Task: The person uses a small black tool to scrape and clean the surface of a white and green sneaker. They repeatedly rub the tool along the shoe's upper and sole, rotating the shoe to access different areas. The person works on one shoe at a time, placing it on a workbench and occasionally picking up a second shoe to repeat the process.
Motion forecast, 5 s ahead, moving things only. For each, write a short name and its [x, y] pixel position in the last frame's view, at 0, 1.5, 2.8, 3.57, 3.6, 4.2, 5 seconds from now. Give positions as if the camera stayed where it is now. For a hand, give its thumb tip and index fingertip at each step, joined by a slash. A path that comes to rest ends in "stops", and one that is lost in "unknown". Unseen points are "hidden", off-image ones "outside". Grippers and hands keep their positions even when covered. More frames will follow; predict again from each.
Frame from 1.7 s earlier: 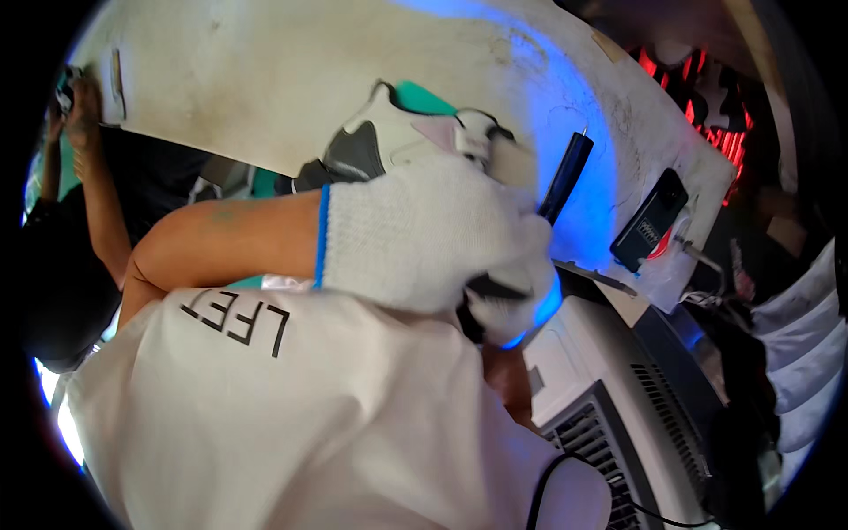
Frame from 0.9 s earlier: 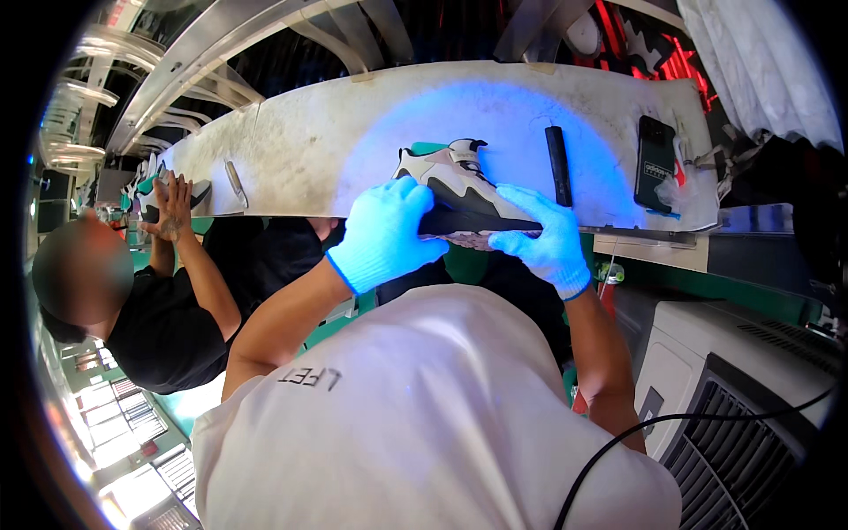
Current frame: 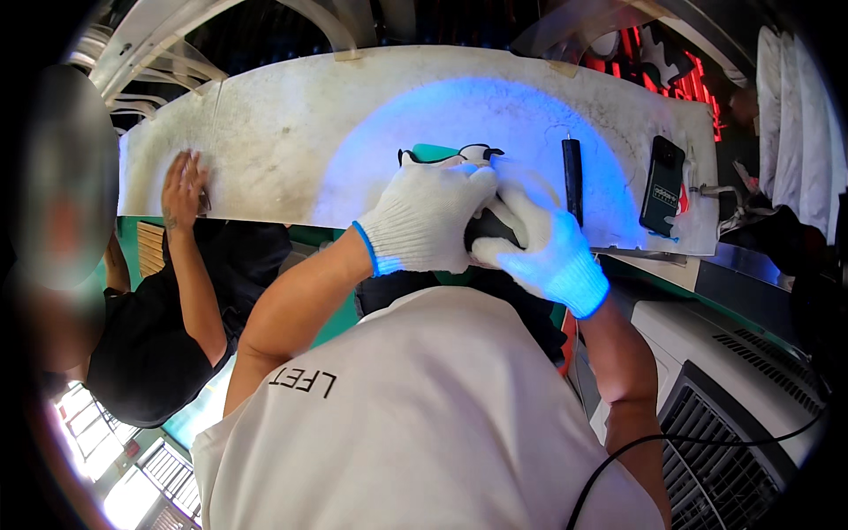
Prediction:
white, grey and black sneaker on a green last: [466, 192] [546, 221] [548, 236] [604, 236] [603, 238] [569, 304] [481, 285]
left hand: [462, 250]/[482, 198] [504, 269]/[488, 158] [509, 276]/[515, 188] [549, 250]/[564, 215] [548, 250]/[563, 217] [550, 344]/[562, 293] [465, 364]/[442, 202]
right hand: [481, 247]/[495, 186] [623, 230]/[602, 153] [538, 313]/[545, 171] [668, 260]/[638, 144] [665, 261]/[641, 145] [592, 334]/[613, 242] [541, 363]/[585, 253]

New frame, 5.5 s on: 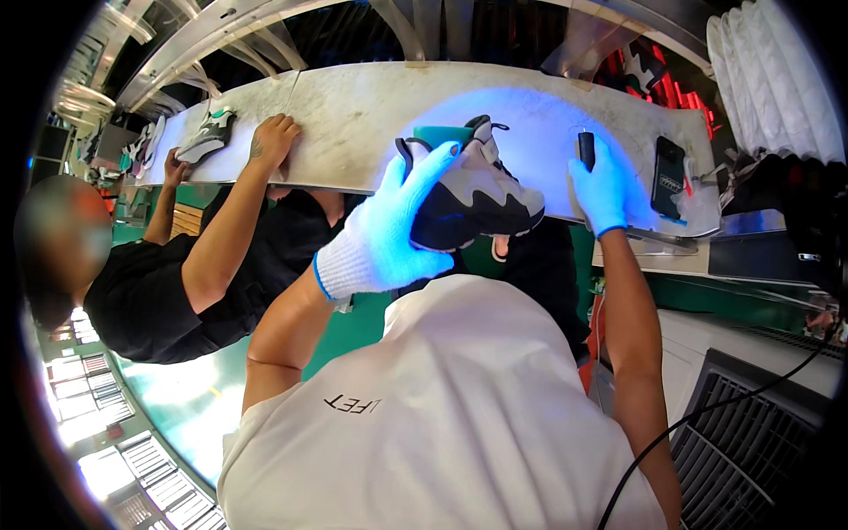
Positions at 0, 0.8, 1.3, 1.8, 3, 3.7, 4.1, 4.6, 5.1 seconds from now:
white, grey and black sneaker on a green last: [470, 192] [449, 181] [449, 178] [459, 170] [445, 182] [439, 182] [443, 181] [457, 174] [516, 136]
black-handled scraping knife: [587, 166] [523, 149] [523, 136] [528, 126] [530, 156] [515, 153] [517, 153] [595, 162] [588, 160]
left hand: [438, 264]/[449, 146] [449, 246]/[446, 138] [456, 242]/[452, 126] [467, 232]/[471, 128] [437, 217]/[423, 157] [431, 211]/[417, 149] [444, 208]/[424, 149] [423, 171]/[417, 136] [503, 198]/[498, 120]
right hand: [571, 160]/[590, 135] [555, 106]/[511, 132] [568, 93]/[531, 116] [569, 83]/[535, 101] [551, 133]/[523, 158] [515, 114]/[499, 133] [513, 108]/[496, 133] [583, 133]/[582, 142] [573, 138]/[566, 141]

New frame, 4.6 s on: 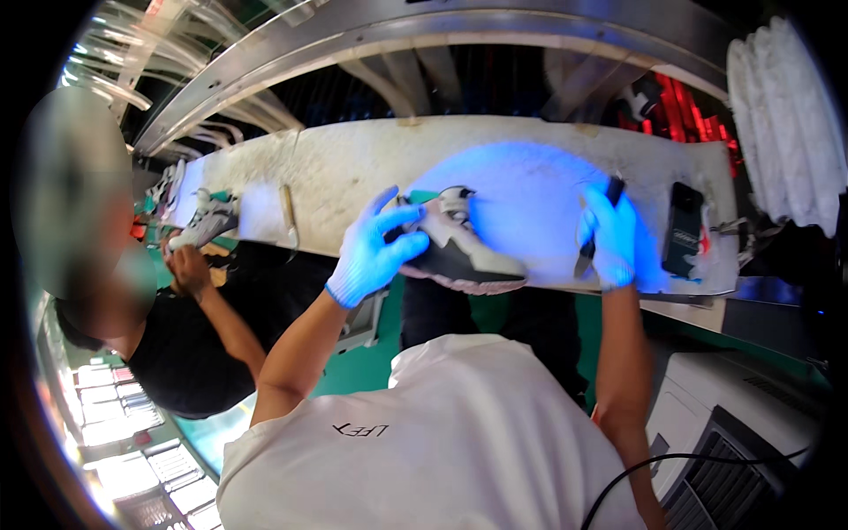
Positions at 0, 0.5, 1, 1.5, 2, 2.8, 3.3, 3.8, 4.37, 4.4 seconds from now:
white, grey and black sneaker on a green last: [453, 245] [490, 239] [499, 251] [509, 245] [511, 242] [514, 249] [509, 245] [499, 251] [505, 255] [506, 256]
black-handled scraping knife: [600, 223] [593, 219] [574, 224] [578, 212] [571, 231] [574, 231] [575, 239] [565, 222] [606, 244] [613, 247]
left hand: [418, 245]/[412, 207] [479, 300]/[468, 225] [481, 291]/[487, 193] [499, 289]/[518, 198] [512, 287]/[520, 191] [511, 287]/[525, 204] [517, 282]/[521, 216] [514, 288]/[519, 224] [510, 297]/[511, 230] [508, 298]/[511, 233]
right hand: [588, 188]/[588, 198] [576, 198]/[571, 197] [535, 211]/[545, 215] [613, 161]/[581, 177] [614, 191]/[572, 206] [627, 180]/[586, 203] [625, 189]/[609, 203] [558, 178]/[554, 211] [557, 223]/[579, 202] [568, 233]/[599, 201]

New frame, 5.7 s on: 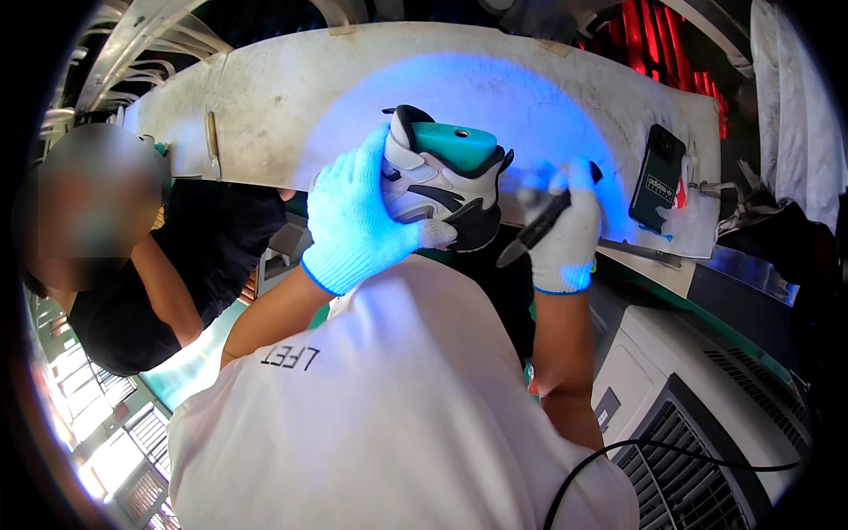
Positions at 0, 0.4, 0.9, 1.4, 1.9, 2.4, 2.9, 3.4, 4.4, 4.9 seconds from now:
white, grey and black sneaker on a green last: [437, 183] [440, 204] [428, 198] [419, 192] [415, 183] [412, 200] [407, 195] [415, 154] [414, 101] [388, 80]
black-handled scraping knife: [546, 219] [522, 221] [505, 212] [521, 154] [499, 154] [469, 156] [455, 135] [536, 141] [489, 165] [563, 146]
left hand: [431, 228]/[397, 131] [441, 248]/[394, 150] [447, 227]/[407, 164] [419, 236]/[382, 155] [417, 218]/[416, 153] [418, 215]/[409, 189] [422, 234]/[418, 170] [434, 149]/[390, 85] [383, 144]/[369, 79] [346, 106]/[348, 90]
right hand: [573, 161]/[561, 188] [525, 175]/[519, 183] [507, 176]/[498, 165] [505, 119]/[489, 129] [475, 116]/[454, 125] [436, 153]/[428, 154] [424, 142]/[435, 149] [519, 100]/[527, 105] [463, 161]/[486, 155] [554, 117]/[588, 102]

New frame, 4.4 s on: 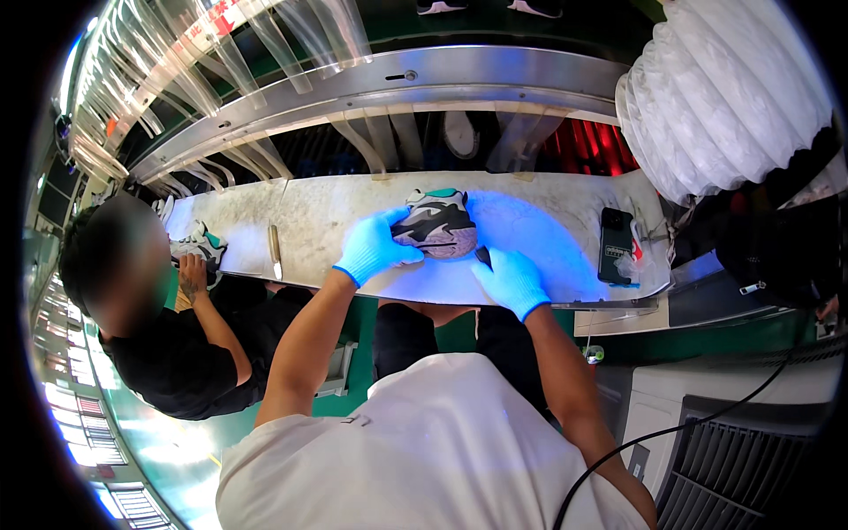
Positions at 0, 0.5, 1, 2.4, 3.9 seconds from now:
white, grey and black sneaker on a green last: [435, 225] [417, 211] outside hidden hidden
black-handled scraping knife: [490, 265] [540, 242] [546, 240] [539, 240] [541, 252]
left hand: [416, 256]/[403, 211] [390, 228]/[389, 218] outside [502, 157]/[496, 149] [450, 219]/[409, 188]
right hand: [472, 268]/[489, 263] [533, 225]/[555, 208] [537, 230]/[556, 215] [524, 236]/[532, 225] [526, 15]/[528, 10]

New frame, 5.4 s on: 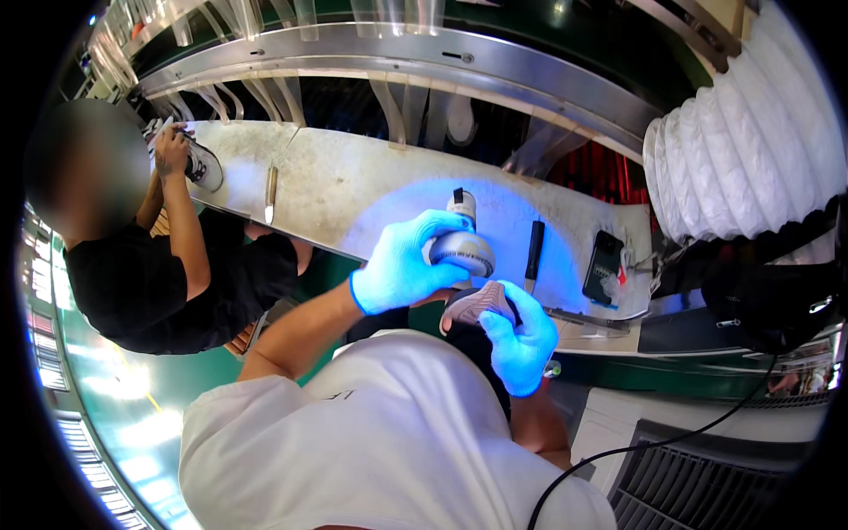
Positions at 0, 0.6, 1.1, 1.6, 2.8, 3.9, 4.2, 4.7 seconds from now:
white and grey laced sneaker on a green last: [460, 238] [453, 253] [447, 262] [450, 262] [461, 244] [431, 241] [429, 234] [433, 229]
black and pinkish-grey shoe sole: [477, 307] [465, 307] [451, 312] [455, 311] [442, 286] [418, 274] [411, 264] [419, 266]
left hand: [467, 272]/[463, 225] [452, 319]/[441, 298] [458, 315]/[427, 309] [452, 315]/[435, 284] [437, 298]/[444, 260] [402, 266]/[402, 228] [400, 267]/[399, 232] [408, 257]/[405, 226]
right hand: [482, 311]/[499, 285] [468, 313]/[483, 295] [455, 312]/[470, 309] [454, 312]/[495, 291] [416, 283]/[465, 245] [402, 283]/[441, 244] [393, 272]/[431, 229] [397, 282]/[440, 241]

